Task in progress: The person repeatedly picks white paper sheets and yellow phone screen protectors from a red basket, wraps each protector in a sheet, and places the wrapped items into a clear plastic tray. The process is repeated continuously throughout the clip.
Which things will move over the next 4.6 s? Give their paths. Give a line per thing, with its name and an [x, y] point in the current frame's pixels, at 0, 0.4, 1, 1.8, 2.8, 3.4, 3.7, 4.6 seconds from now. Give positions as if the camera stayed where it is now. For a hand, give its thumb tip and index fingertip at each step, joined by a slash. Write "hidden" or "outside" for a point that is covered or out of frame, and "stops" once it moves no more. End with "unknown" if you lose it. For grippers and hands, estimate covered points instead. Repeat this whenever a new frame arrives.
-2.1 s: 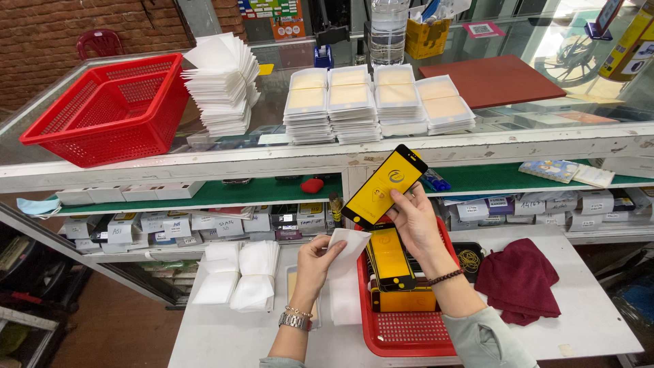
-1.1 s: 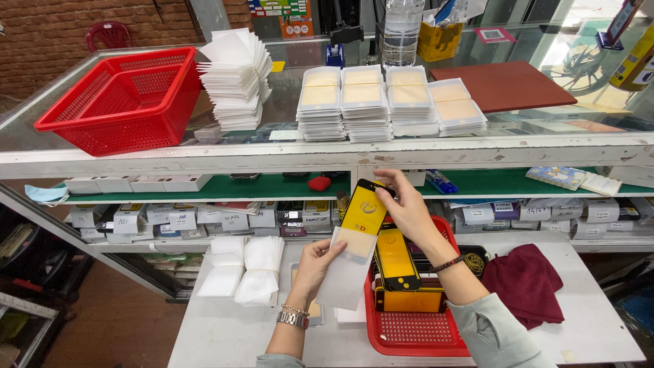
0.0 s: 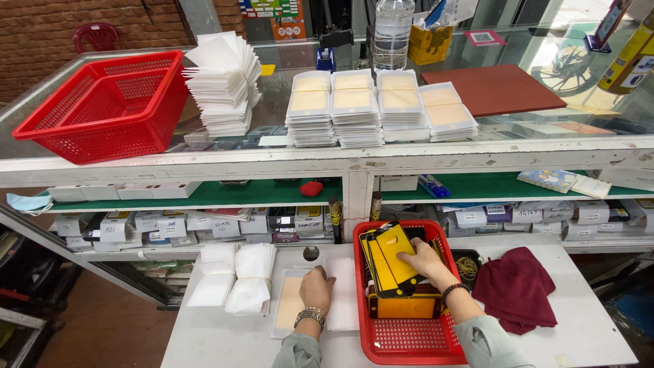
yellow screen protector: [399, 256] [382, 228] [391, 187] [321, 281] [285, 295] [285, 295] [285, 295] hidden
white paper sleeve: [343, 294] [342, 259] [353, 243] [321, 279] [285, 295] [285, 295] [285, 295] hidden
yellow screen protector: hidden [391, 266] [391, 266] [391, 266] [390, 222] [380, 200] [363, 213] [311, 285]
white paper sleeve: hidden hidden hidden [347, 302] [335, 273] [345, 253] [341, 268] [311, 283]
left hand: [338, 275]/[327, 274] [344, 235]/[343, 236] [357, 238]/[357, 235] [325, 245]/[324, 244] [328, 254]/[323, 251] [342, 249]/[346, 247] [339, 242]/[346, 243] [314, 247]/[308, 241]
right hand: [395, 252]/[404, 242] [384, 225]/[385, 218] [393, 196]/[395, 179] [377, 237]/[387, 224] [394, 223]/[390, 212] [385, 209]/[384, 194] [368, 222]/[365, 208] [371, 239]/[385, 223]

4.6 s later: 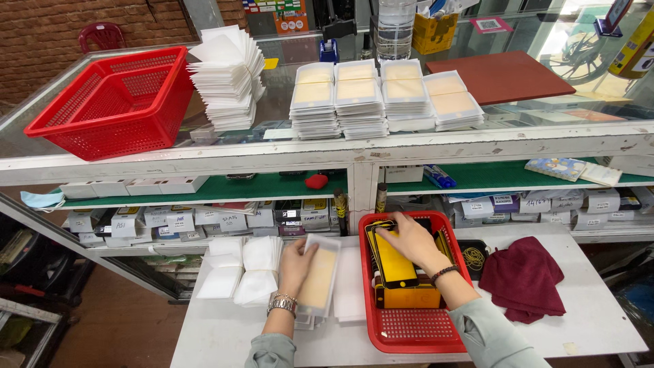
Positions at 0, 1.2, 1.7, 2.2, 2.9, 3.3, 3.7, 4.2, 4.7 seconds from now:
yellow screen protector: [318, 277] [293, 287] [293, 287] hidden hidden hidden hidden hidden hidden
white paper sleeve: [318, 275] [293, 287] [293, 287] hidden hidden hidden hidden hidden hidden
yellow screen protector: [394, 257] [398, 175] [376, 200] [344, 268] [294, 290] stops
white paper sleeve: [349, 286] [352, 254] [353, 261] [344, 265] [294, 290] stops
yellow screen protector: hidden [396, 260] [396, 260] [396, 260] [401, 254] [388, 233] [397, 189] [391, 190] [368, 214]
white paper sleeve: hidden hidden hidden hidden [350, 286] [338, 254] [343, 255] [355, 255] [354, 267]
left hand: [320, 240]/[314, 234] [352, 239]/[353, 241] [351, 237]/[356, 238] [342, 233]/[346, 230] [350, 273]/[331, 261] [335, 243]/[332, 240] [348, 233]/[350, 231] [361, 239]/[363, 238] [359, 243]/[362, 243]
right hand: [377, 231]/[391, 215] [401, 182]/[406, 161] [381, 205]/[382, 185] [361, 230]/[352, 222] [394, 255]/[411, 236] [385, 232]/[382, 224] [398, 195]/[397, 175] [393, 198]/[397, 182] [383, 185]/[383, 166]

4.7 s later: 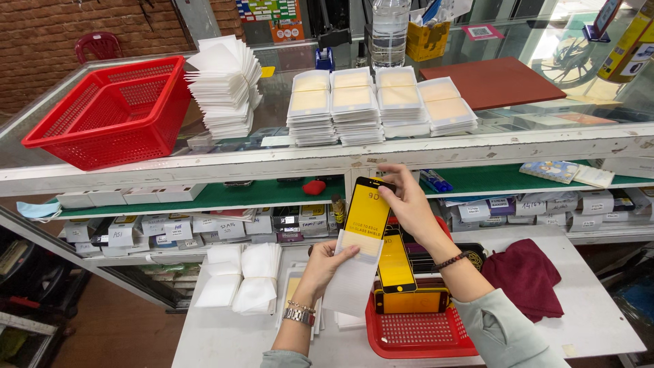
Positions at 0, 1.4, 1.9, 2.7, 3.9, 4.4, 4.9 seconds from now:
yellow screen protector: [366, 219] [293, 298] [293, 298] [293, 298] hidden hidden hidden
white paper sleeve: [353, 272] [293, 298] [293, 298] [293, 298] hidden hidden hidden
yellow screen protector: [395, 263] [403, 254] [404, 185] [367, 217] [291, 295] stops
white paper sleeve: hidden [333, 277] [349, 254] [355, 271] [291, 295] stops
yellow screen protector: hidden hidden [411, 257] [411, 257] [410, 257] [374, 249] [391, 185]
white paper sleeve: hidden hidden hidden hidden [350, 295] [336, 259] [354, 251]
left hand: [357, 248]/[360, 248] [334, 257]/[325, 248] [353, 244]/[354, 239] [356, 247]/[362, 248] [347, 280]/[334, 273] [327, 248]/[321, 245] [353, 248]/[353, 246]
right hand: [380, 190]/[379, 170] [402, 253]/[412, 238] [411, 192]/[417, 181] [379, 202]/[380, 175] [410, 249]/[410, 238] [378, 239]/[378, 234] [400, 193]/[404, 170]

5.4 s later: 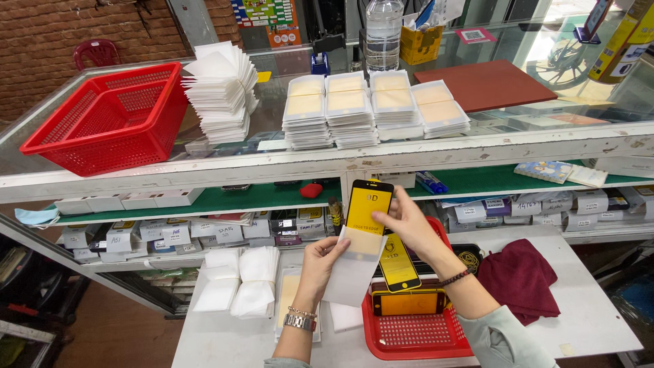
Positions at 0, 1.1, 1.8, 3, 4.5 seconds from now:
yellow screen protector: [366, 220] [289, 290] [289, 290] hidden hidden
white paper sleeve: [354, 266] [289, 290] [289, 290] hidden hidden
yellow screen protector: [398, 263] [394, 259] [401, 183] [317, 277] hidden
white paper sleeve: hidden [347, 290] [348, 249] [317, 276] hidden
left hand: [346, 242]/[351, 243] [343, 282]/[316, 257] [349, 246]/[350, 249] [318, 246]/[310, 242] [312, 285]/[292, 280]
right hand: [376, 212]/[378, 192] [391, 258]/[402, 242] [405, 195]/[408, 184] [371, 228]/[368, 213] [311, 276]/[305, 292]

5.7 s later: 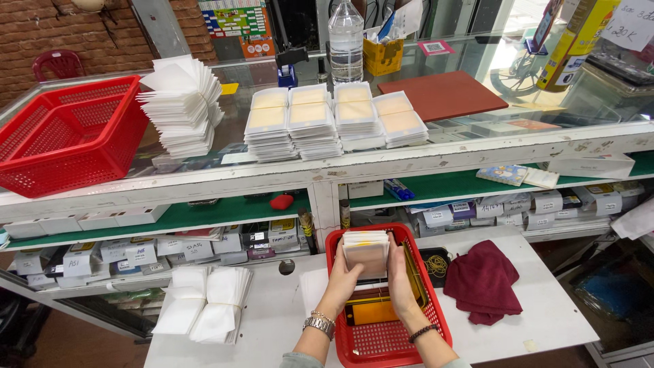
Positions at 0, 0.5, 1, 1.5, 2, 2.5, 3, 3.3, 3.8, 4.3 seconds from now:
stack of sleeved screen protectors: [366, 254] [365, 255] [356, 262] [345, 250] [353, 263] [360, 281] [352, 233] [385, 195] [355, 102] [354, 97]
thin rubber band: hidden hidden hidden hidden hidden [371, 218] [352, 229] [385, 196] [354, 98] [354, 94]
left hand: [364, 263]/[347, 230] [372, 265]/[352, 241] [364, 272]/[356, 258] [351, 249]/[349, 245] [346, 255]/[356, 251] [363, 275]/[364, 261] [353, 226]/[346, 216] [358, 205]/[361, 189] [342, 181]/[348, 175] [301, 234]/[298, 234]
right hand: [405, 244]/[391, 232] [391, 253]/[381, 242] [418, 257]/[420, 255] [418, 251]/[423, 252] [364, 248]/[368, 255] [383, 205]/[366, 216] [381, 237]/[376, 230] [396, 224]/[400, 198] [361, 110]/[378, 95] [350, 193]/[349, 188]

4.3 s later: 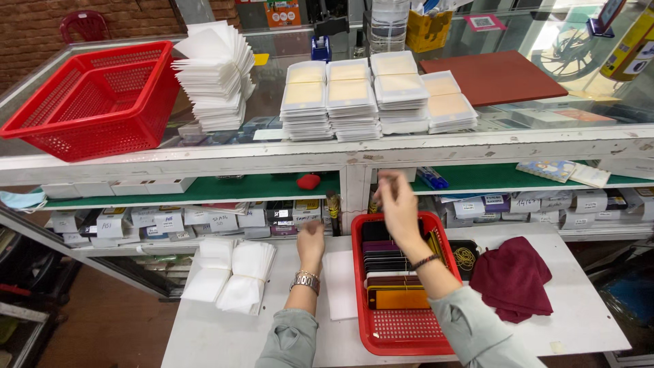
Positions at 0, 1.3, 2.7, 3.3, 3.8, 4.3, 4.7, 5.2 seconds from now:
bundle of yellow screen protectors: [400, 297] [400, 297] [386, 272] [383, 257] [408, 288] [411, 301] [417, 278] [388, 264]
left hand: [324, 217]/[321, 216] [323, 272]/[315, 269] [390, 256]/[357, 246] [358, 236]/[351, 244] [383, 267]/[373, 256] [391, 302]/[392, 278] [409, 299]/[413, 276] [386, 267]/[398, 277]
right hand: [379, 180]/[377, 175] [405, 298]/[401, 283] [391, 286]/[398, 269] [407, 258]/[410, 239] [431, 264]/[421, 263] [418, 282]/[417, 280] [423, 254]/[432, 239] [388, 263]/[391, 259]

